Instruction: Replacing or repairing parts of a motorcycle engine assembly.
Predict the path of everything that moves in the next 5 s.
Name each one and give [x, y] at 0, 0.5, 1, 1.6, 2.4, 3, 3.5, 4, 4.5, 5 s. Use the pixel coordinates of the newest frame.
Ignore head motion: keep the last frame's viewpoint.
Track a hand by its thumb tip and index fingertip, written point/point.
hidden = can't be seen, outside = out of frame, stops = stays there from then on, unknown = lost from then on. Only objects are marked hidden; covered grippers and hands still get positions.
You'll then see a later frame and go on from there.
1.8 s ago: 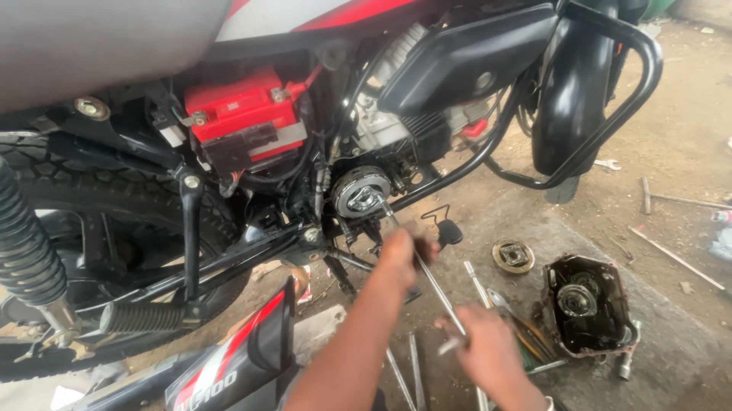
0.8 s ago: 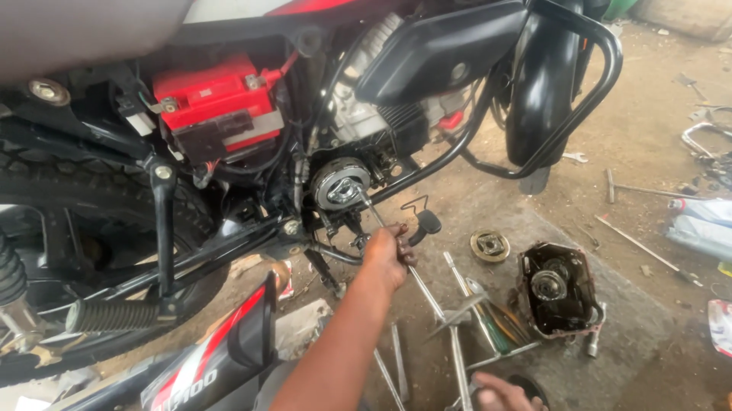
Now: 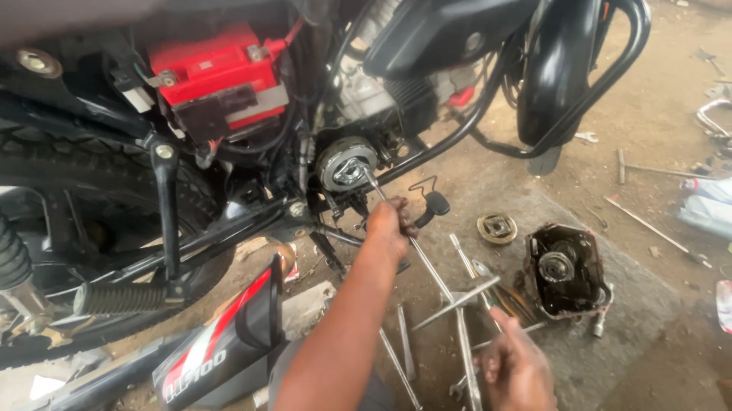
left hand: [398, 201]/[403, 202] [394, 188]/[399, 189] [393, 183]/[396, 188] [392, 181]/[394, 185] [392, 184]/[392, 182] [398, 201]/[412, 206] [429, 227]/[431, 229] [422, 218]/[426, 219] [371, 185]/[396, 205] [320, 164]/[343, 161]
right hand: [487, 333]/[492, 318] [438, 348]/[455, 291] [460, 336]/[466, 310] [486, 332]/[503, 301] [542, 373]/[538, 375] [471, 292]/[454, 311] [510, 337]/[489, 303] [463, 300]/[447, 265] [438, 293]/[445, 267] [437, 300]/[443, 293]

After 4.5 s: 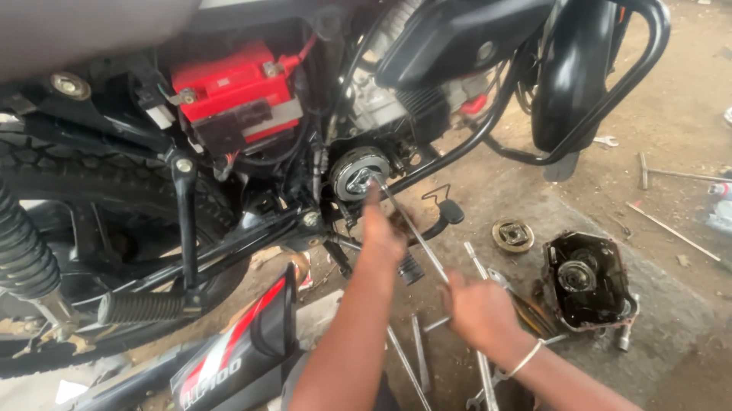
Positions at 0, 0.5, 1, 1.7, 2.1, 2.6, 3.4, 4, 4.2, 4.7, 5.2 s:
long steel T-handle socket wrench: [423, 245] [418, 245] [418, 252] [411, 255] [406, 261] [389, 262] [393, 270] [410, 265] [413, 259] [408, 257] [401, 256]
left hand: [376, 186]/[400, 206] [326, 165]/[350, 162] [325, 167]/[350, 167] [319, 170]/[351, 170] [324, 181]/[369, 175] [322, 176]/[370, 188] [327, 175]/[364, 175] [336, 171]/[373, 179] [341, 174]/[384, 178] [336, 171]/[374, 184] [331, 172]/[364, 171]
right hand: [440, 292]/[448, 267] [439, 300]/[445, 292] [447, 306]/[441, 291] [454, 320]/[442, 298] [447, 329]/[436, 293] [409, 334]/[412, 308] [420, 331]/[417, 316] [450, 329]/[438, 306] [453, 324]/[444, 302] [451, 311]/[437, 291] [416, 302]/[419, 301]

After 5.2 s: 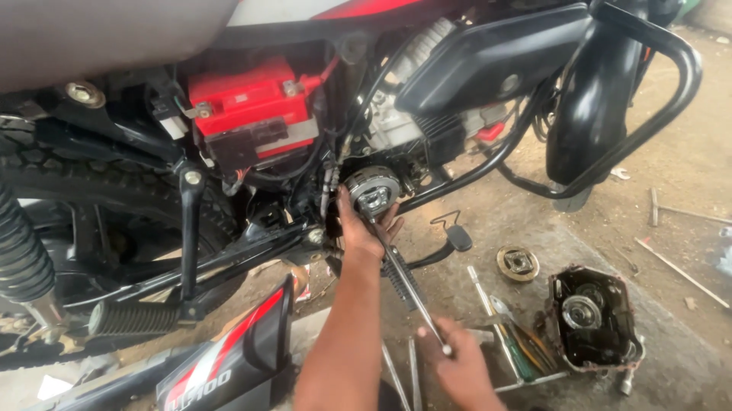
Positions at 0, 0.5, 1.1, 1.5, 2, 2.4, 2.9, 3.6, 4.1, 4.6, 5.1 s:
long steel T-handle socket wrench: [406, 283] [407, 292] [403, 291] [434, 271] [432, 276] [429, 271] [430, 279] [425, 259] [436, 275] [418, 281] [420, 280]
left hand: [340, 189]/[373, 189] [335, 190]/[375, 193] [333, 192]/[377, 191] [397, 195]/[405, 193] [393, 215]/[413, 224] [396, 217]/[406, 228] [393, 220]/[404, 231] [390, 202]/[401, 216] [404, 212]/[419, 222] [389, 213]/[407, 222] [382, 208]/[400, 219]
right hand: [419, 335]/[422, 333] [424, 346]/[419, 336] [418, 346]/[416, 333] [464, 346]/[454, 308] [445, 331]/[452, 320] [444, 345]/[438, 325] [453, 321]/[474, 297] [438, 307]/[455, 331] [451, 345]/[453, 287] [455, 342]/[447, 313] [451, 343]/[450, 323]

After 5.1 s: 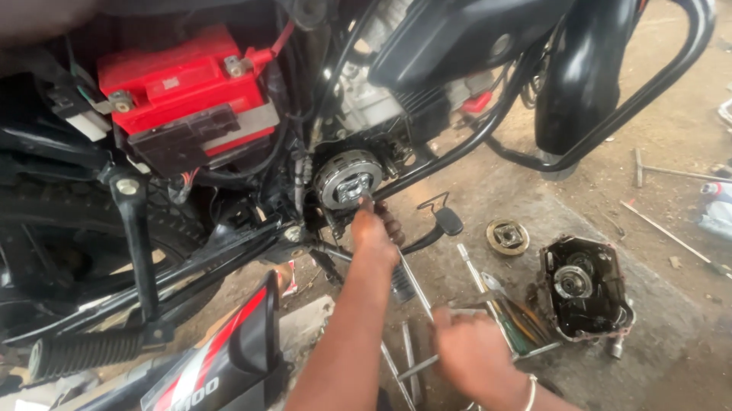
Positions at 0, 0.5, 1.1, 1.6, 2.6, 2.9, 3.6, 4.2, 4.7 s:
long steel T-handle socket wrench: [408, 273] [406, 271] [408, 277] [399, 273] [389, 285] [389, 281] [395, 275] [410, 268] [411, 265]
left hand: [362, 197]/[383, 208] [357, 197]/[374, 209] [358, 196]/[373, 214] [342, 192]/[365, 202] [340, 194]/[355, 202] [336, 191]/[350, 203] [341, 192]/[357, 202] [359, 186]/[376, 190] [357, 189]/[372, 185]
right hand: [445, 337]/[444, 316] [443, 343]/[435, 316] [450, 356]/[441, 328] [455, 348]/[445, 326] [431, 376]/[417, 331] [426, 367]/[416, 334] [438, 351]/[431, 324] [458, 352]/[453, 326] [449, 331]/[457, 324]

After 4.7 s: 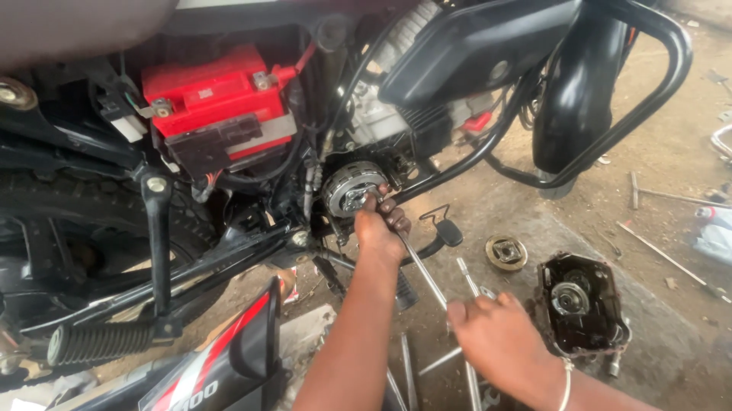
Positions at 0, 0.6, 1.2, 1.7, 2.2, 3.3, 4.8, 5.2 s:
long steel T-handle socket wrench: [419, 266] [415, 273] [405, 283] [393, 288] [394, 286] [396, 294] [401, 291] [429, 284]
left hand: [367, 195]/[382, 191] [366, 195]/[377, 193] [356, 222]/[367, 218] [347, 216]/[360, 216] [347, 219]/[359, 216] [350, 221]/[366, 225] [347, 215]/[364, 218] [362, 211]/[372, 217]
right hand: [455, 329]/[463, 322] [457, 354]/[444, 313] [473, 350]/[462, 336] [440, 355]/[430, 334] [441, 357]/[431, 333] [419, 358]/[425, 336] [423, 358]/[416, 339] [487, 376]/[475, 347]

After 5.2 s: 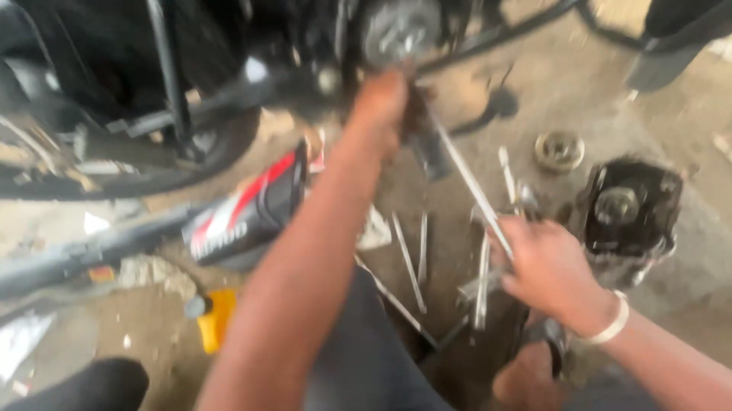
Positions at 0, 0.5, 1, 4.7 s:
long steel T-handle socket wrench: [463, 171] [448, 271] [433, 262] [433, 262]
left hand: [403, 69]/[413, 79] [313, 40]/[327, 69] [293, 46]/[306, 74] [371, 195]/[348, 199]
right hand: [501, 273]/[497, 243] [489, 319]/[485, 308] [396, 290]/[390, 273] [401, 63]/[409, 57]

